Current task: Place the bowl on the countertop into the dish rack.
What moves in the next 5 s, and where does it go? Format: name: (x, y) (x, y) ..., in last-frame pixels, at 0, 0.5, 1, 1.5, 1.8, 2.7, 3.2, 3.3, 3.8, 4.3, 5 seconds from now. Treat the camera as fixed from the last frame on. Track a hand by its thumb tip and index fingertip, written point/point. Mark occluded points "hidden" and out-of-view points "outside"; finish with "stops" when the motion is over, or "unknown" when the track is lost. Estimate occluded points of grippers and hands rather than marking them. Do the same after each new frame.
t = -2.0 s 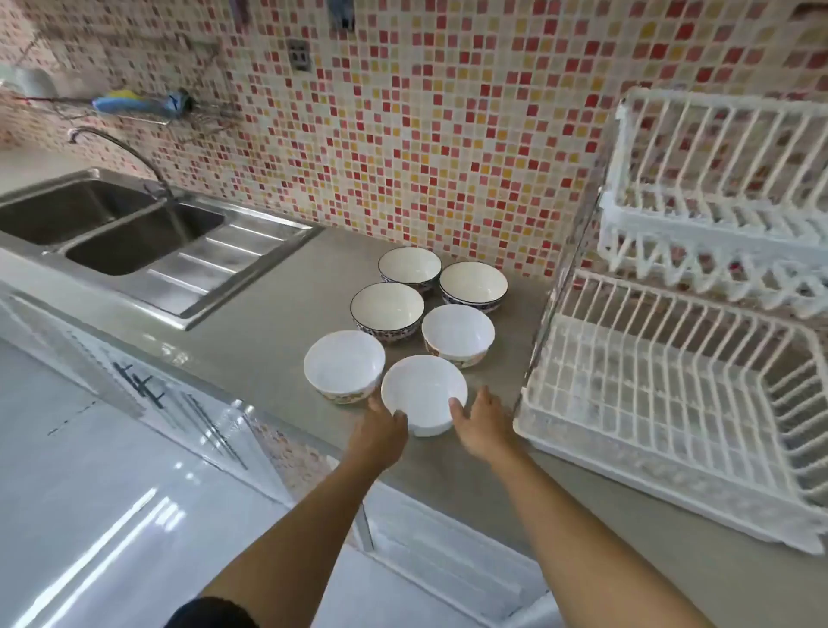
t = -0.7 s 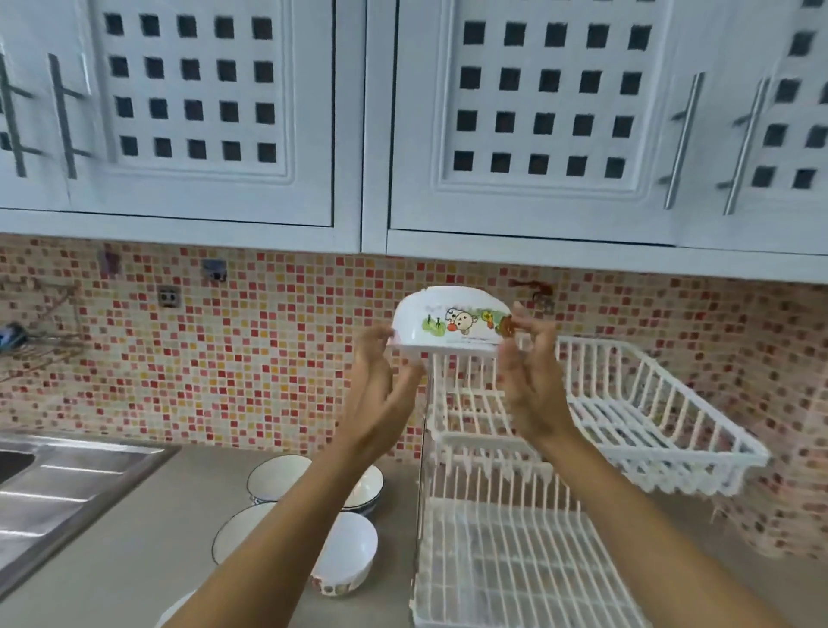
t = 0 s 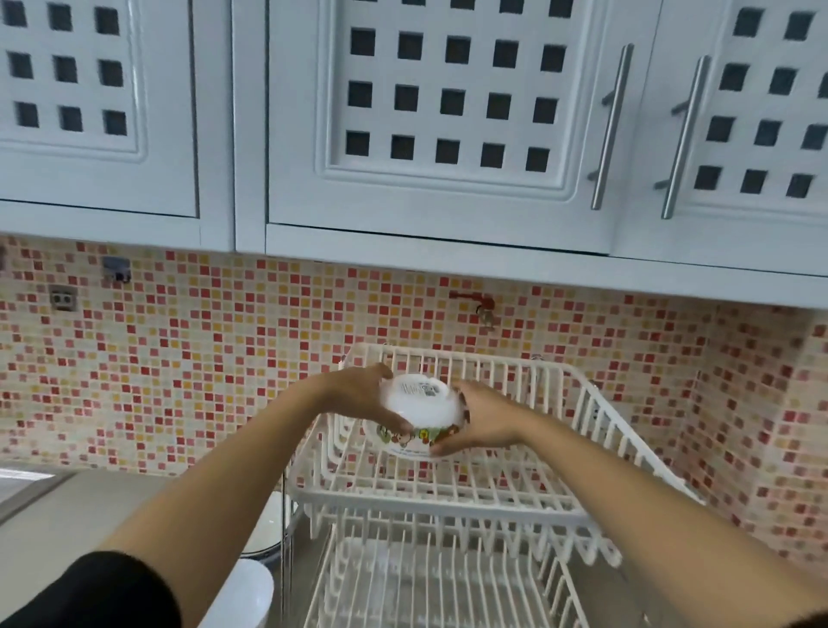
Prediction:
white bowl with cartoon animal faces: outside outside outside outside outside outside (97, 495) (131, 456) (421, 365) (424, 401) (425, 417)
left hand: (411, 429)/(394, 375) (412, 441)/(403, 381) (285, 390)/(286, 347) (1, 625)/(18, 568) outside outside (52, 510)/(72, 446) (90, 475)/(109, 405) (432, 404)/(393, 339) (426, 434)/(386, 375) (310, 381)/(295, 341)
right hand: (429, 450)/(437, 390) (429, 461)/(442, 393) (301, 406)/(318, 343) outside/(126, 570) outside outside (92, 532)/(164, 457) (133, 494)/(216, 407) (417, 398)/(469, 326) (425, 443)/(451, 372) (326, 395)/(362, 347)

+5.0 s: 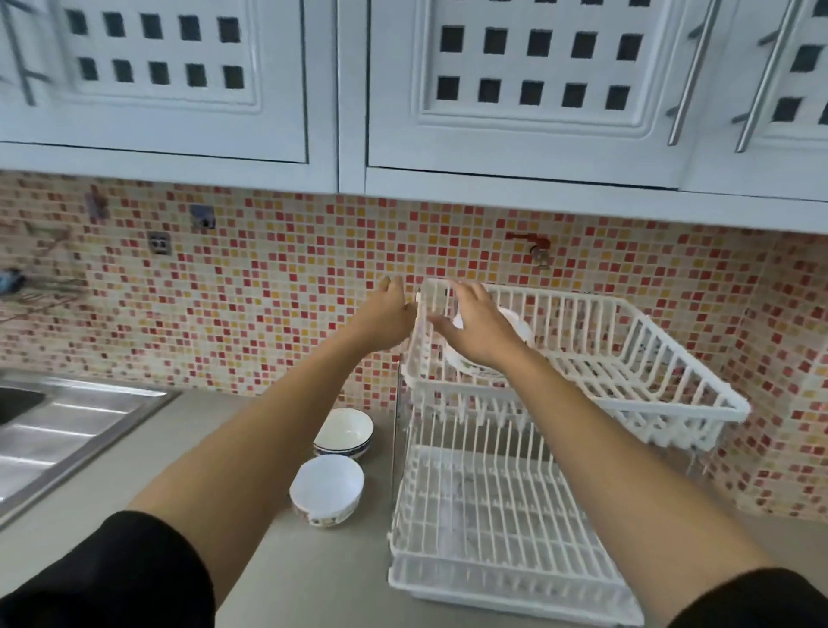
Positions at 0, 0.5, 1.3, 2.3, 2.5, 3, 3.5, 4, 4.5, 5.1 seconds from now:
white bowl with brown bear print: (326, 489) (326, 489) (333, 507) (282, 471) (295, 419) (461, 309) (493, 339) (489, 343) stops
left hand: (413, 301)/(394, 270) (267, 418)/(263, 391) (300, 504)/(293, 513) (219, 484)/(222, 480) (231, 430)/(222, 410) (430, 346)/(413, 263) (482, 373)/(472, 292) (469, 348)/(453, 280) (298, 368)/(291, 319) (192, 482)/(181, 467)
right hand: (427, 312)/(450, 275) (294, 418)/(328, 383) (358, 500)/(370, 490) (301, 484)/(316, 476) (311, 445)/(333, 423) (490, 354)/(527, 260) (520, 384)/(528, 296) (532, 375)/(541, 295) (345, 381)/(373, 329) (256, 469)/(286, 437)

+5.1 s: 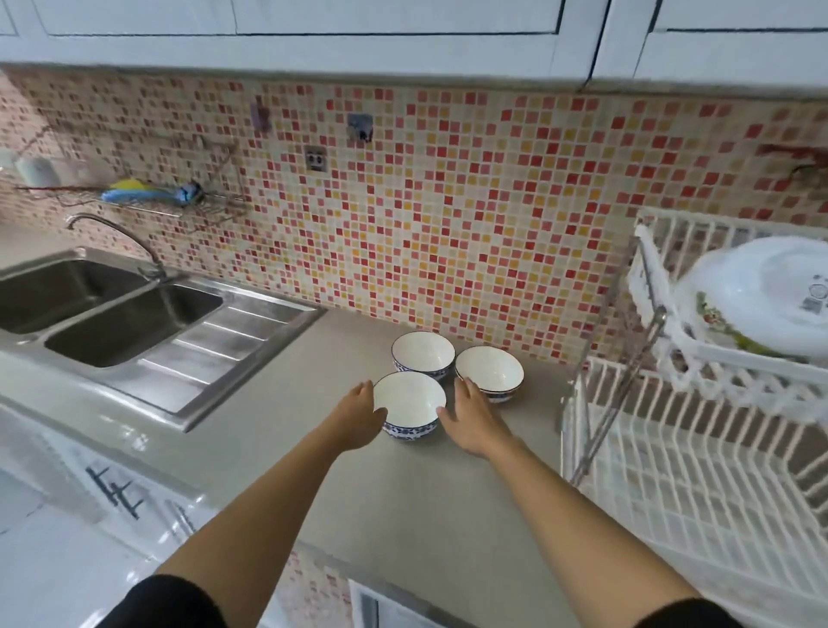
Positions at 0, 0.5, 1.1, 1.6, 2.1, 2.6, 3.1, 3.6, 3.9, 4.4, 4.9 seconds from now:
blue floral ceramic bowl: (409, 404) (409, 406) (411, 373) (603, 288) outside outside outside outside outside outside outside
left hand: (379, 405)/(363, 388) (374, 407)/(362, 389) (360, 374)/(364, 351) (548, 179)/(522, 226) outside outside outside outside outside (822, 232)/(779, 166) (439, 361)/(420, 324)
right hand: (437, 404)/(460, 374) (439, 405)/(446, 398) (443, 357)/(450, 362) (748, 252)/(730, 274) outside outside outside outside outside outside (484, 369)/(509, 322)

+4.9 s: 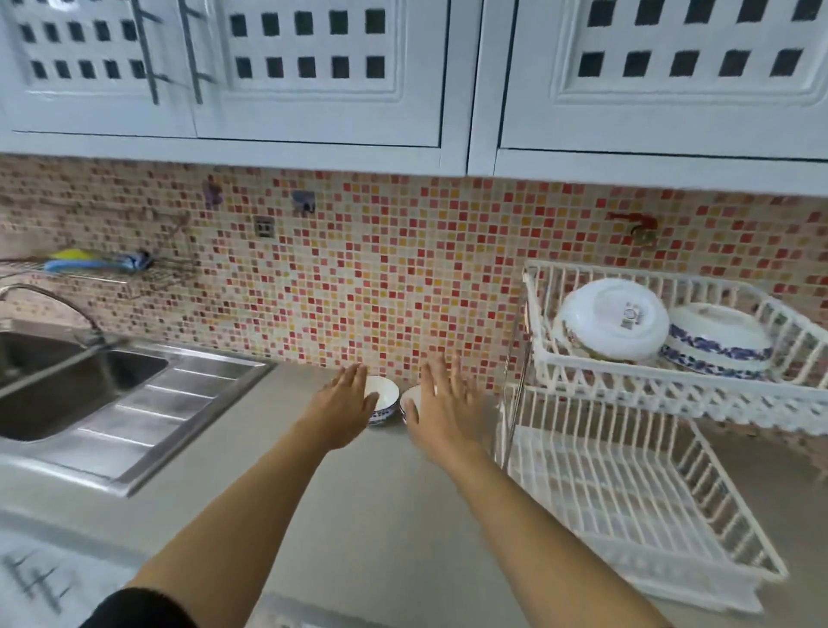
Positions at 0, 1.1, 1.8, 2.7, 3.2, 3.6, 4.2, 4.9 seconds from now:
ceramic bowl with dark blue patterned band: (410, 403) (430, 410) (407, 405) (716, 202) (807, 287) (748, 312) (727, 330) (714, 330)
left hand: (373, 390)/(357, 362) (412, 412)/(405, 419) (377, 380)/(372, 387) (663, 177)/(688, 197) (826, 311)/(777, 250) (761, 330)/(732, 277) (741, 350)/(703, 285) (551, 276)/(531, 246)
right hand: (409, 392)/(426, 353) (445, 417)/(460, 416) (437, 415)/(448, 393) outside/(761, 189) outside (805, 344)/(761, 276) (777, 362)/(742, 301) (575, 277)/(579, 236)

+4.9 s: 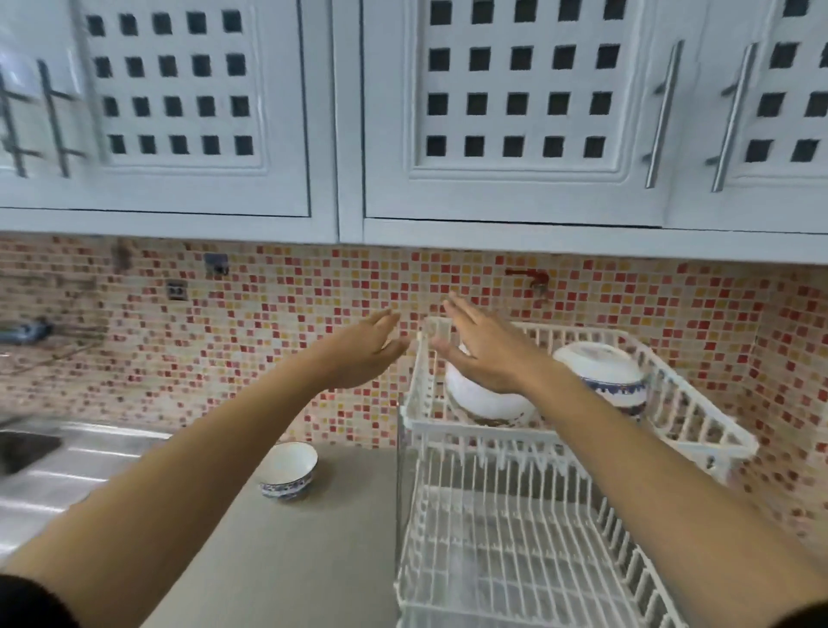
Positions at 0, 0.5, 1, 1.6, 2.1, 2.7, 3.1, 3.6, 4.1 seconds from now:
blue floral ceramic bowl: (286, 470) (286, 470) (286, 470) (282, 466) (242, 459) (235, 307) (473, 305) (646, 322) (640, 365)
left hand: (404, 340)/(395, 310) (210, 438)/(209, 414) (255, 459)/(242, 453) (246, 477)/(240, 456) (213, 443)/(215, 423) (181, 321)/(180, 273) (426, 296)/(414, 235) (635, 321)/(600, 276) (642, 403)/(612, 352)
right hand: (422, 341)/(436, 299) (256, 440)/(284, 406) (297, 451)/(321, 440) (313, 466)/(317, 456) (277, 444)/(278, 414) (306, 312)/(337, 272) (543, 322)/(571, 264) (687, 356)/(676, 287) (662, 417)/(650, 358)

